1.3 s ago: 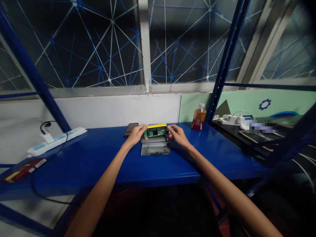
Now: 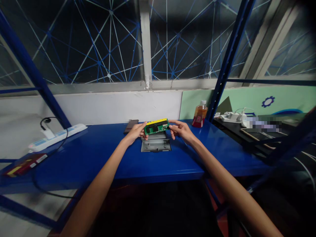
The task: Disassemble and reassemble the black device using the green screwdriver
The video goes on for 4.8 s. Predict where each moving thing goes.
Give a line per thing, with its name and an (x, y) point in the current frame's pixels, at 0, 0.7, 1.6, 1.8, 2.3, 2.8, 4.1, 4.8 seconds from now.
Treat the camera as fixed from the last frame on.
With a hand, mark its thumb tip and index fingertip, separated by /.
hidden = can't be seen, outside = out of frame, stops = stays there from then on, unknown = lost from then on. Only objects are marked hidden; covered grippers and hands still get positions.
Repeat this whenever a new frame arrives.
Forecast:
green circuit board with yellow ports: (157, 126) (157, 126) (159, 130) (158, 131) (158, 131) (159, 143) (158, 146) (158, 146)
left hand: (148, 123)/(149, 129) (148, 122)/(149, 129) (150, 136)/(152, 125) (151, 136)/(152, 123) (152, 137)/(153, 125) (151, 151)/(151, 138) (151, 154)/(154, 141) (153, 154)/(155, 142)
right hand: (170, 127)/(167, 123) (171, 127)/(168, 121) (169, 135)/(167, 125) (169, 136)/(167, 125) (169, 136)/(168, 124) (169, 147)/(167, 136) (169, 130)/(172, 128) (175, 133)/(179, 130)

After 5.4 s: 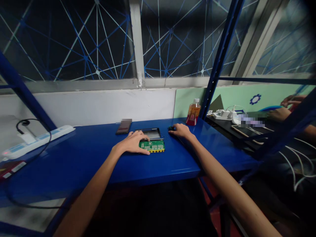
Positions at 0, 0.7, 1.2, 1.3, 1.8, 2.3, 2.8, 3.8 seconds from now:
green and black screwdriver: (171, 128) (171, 128) (172, 127) (173, 125) (175, 121) (175, 121) (170, 121) (162, 120)
left hand: (149, 153)/(150, 141) (150, 154)/(150, 142) (151, 153)/(150, 142) (151, 153)/(150, 142) (150, 153)/(150, 142) (151, 152)/(151, 143) (155, 142)/(152, 140) (151, 136)/(152, 138)
right hand: (169, 132)/(173, 129) (170, 132)/(173, 129) (169, 130)/(172, 128) (169, 127)/(172, 125) (173, 116)/(175, 116) (174, 115)/(175, 115) (170, 114)/(173, 116) (164, 114)/(166, 115)

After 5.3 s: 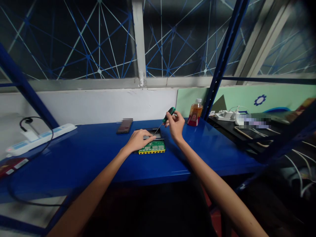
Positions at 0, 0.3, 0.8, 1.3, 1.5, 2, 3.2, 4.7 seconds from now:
green and black screwdriver: (166, 118) (169, 118) (164, 120) (157, 124) (155, 125) (152, 126) stops
left hand: (155, 137)/(154, 138) (157, 142)/(157, 141) (160, 152)/(158, 142) (146, 144)/(148, 140) (147, 147)/(149, 144) (148, 146)/(151, 141) (153, 141)/(154, 141) (152, 142)/(154, 141)
right hand: (168, 113)/(170, 114) (169, 115)/(171, 112) (163, 119)/(165, 115) (155, 124)/(158, 118) (153, 126)/(156, 120) (151, 129)/(153, 121) (149, 133)/(151, 121) (149, 134)/(152, 123)

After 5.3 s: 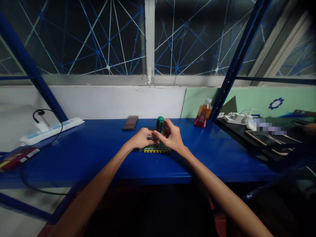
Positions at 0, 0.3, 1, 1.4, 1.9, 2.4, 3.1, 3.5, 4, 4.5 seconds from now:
green and black screwdriver: (159, 126) (160, 127) (159, 126) (157, 126) (160, 127) (174, 120) (181, 119) (179, 120) (181, 120) (177, 121)
left hand: (158, 142)/(160, 142) (158, 142)/(160, 141) (159, 142)/(159, 141) (160, 142)/(158, 143) (160, 143)/(160, 144) (163, 150)/(163, 138) (165, 153)/(164, 142) (165, 153)/(164, 142) (164, 143)/(164, 141) (163, 141)/(165, 141)
right hand: (156, 133)/(159, 123) (155, 134)/(158, 123) (154, 135)/(157, 124) (155, 134)/(158, 122) (156, 134)/(160, 129) (171, 119)/(175, 121) (178, 120)/(181, 123) (175, 122)/(179, 123) (179, 119)/(182, 122) (174, 120)/(177, 121)

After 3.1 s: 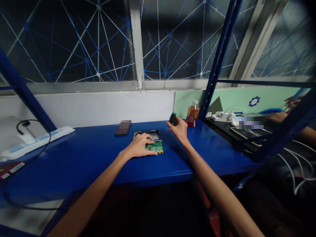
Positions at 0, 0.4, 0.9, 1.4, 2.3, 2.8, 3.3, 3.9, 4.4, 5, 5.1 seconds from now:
green and black screwdriver: (171, 121) (170, 122) (171, 122) (167, 123) (166, 124) (167, 122) (164, 124) (165, 124) (166, 123) stops
left hand: (158, 154)/(157, 144) (158, 154)/(157, 144) (157, 145)/(157, 143) (156, 143)/(157, 143) (157, 143)/(156, 144) (155, 143)/(156, 143) (151, 140)/(153, 140) (154, 146)/(156, 144) (156, 144)/(155, 145) (154, 141)/(154, 142) (154, 140)/(155, 142)
right hand: (169, 122)/(172, 124) (166, 124)/(169, 125) (169, 121)/(172, 124) (164, 122)/(168, 123) (163, 122)/(166, 123) (164, 122)/(167, 122) (160, 126)/(164, 126) (161, 125)/(166, 125) (161, 124)/(165, 124) (163, 123)/(166, 123) (163, 122)/(166, 123)

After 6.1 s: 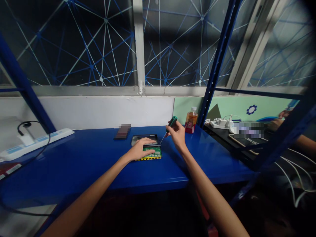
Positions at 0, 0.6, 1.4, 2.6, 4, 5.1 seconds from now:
green and black screwdriver: (170, 126) (164, 128) (160, 130) stops
left hand: (155, 151)/(157, 142) (155, 152)/(157, 146) (156, 153)/(157, 145) (156, 141)/(159, 142) stops
right hand: (166, 125)/(168, 124) (160, 130)/(163, 130) (157, 133)/(161, 119) (156, 134)/(158, 126) (155, 133)/(158, 131) (154, 135)/(158, 134)

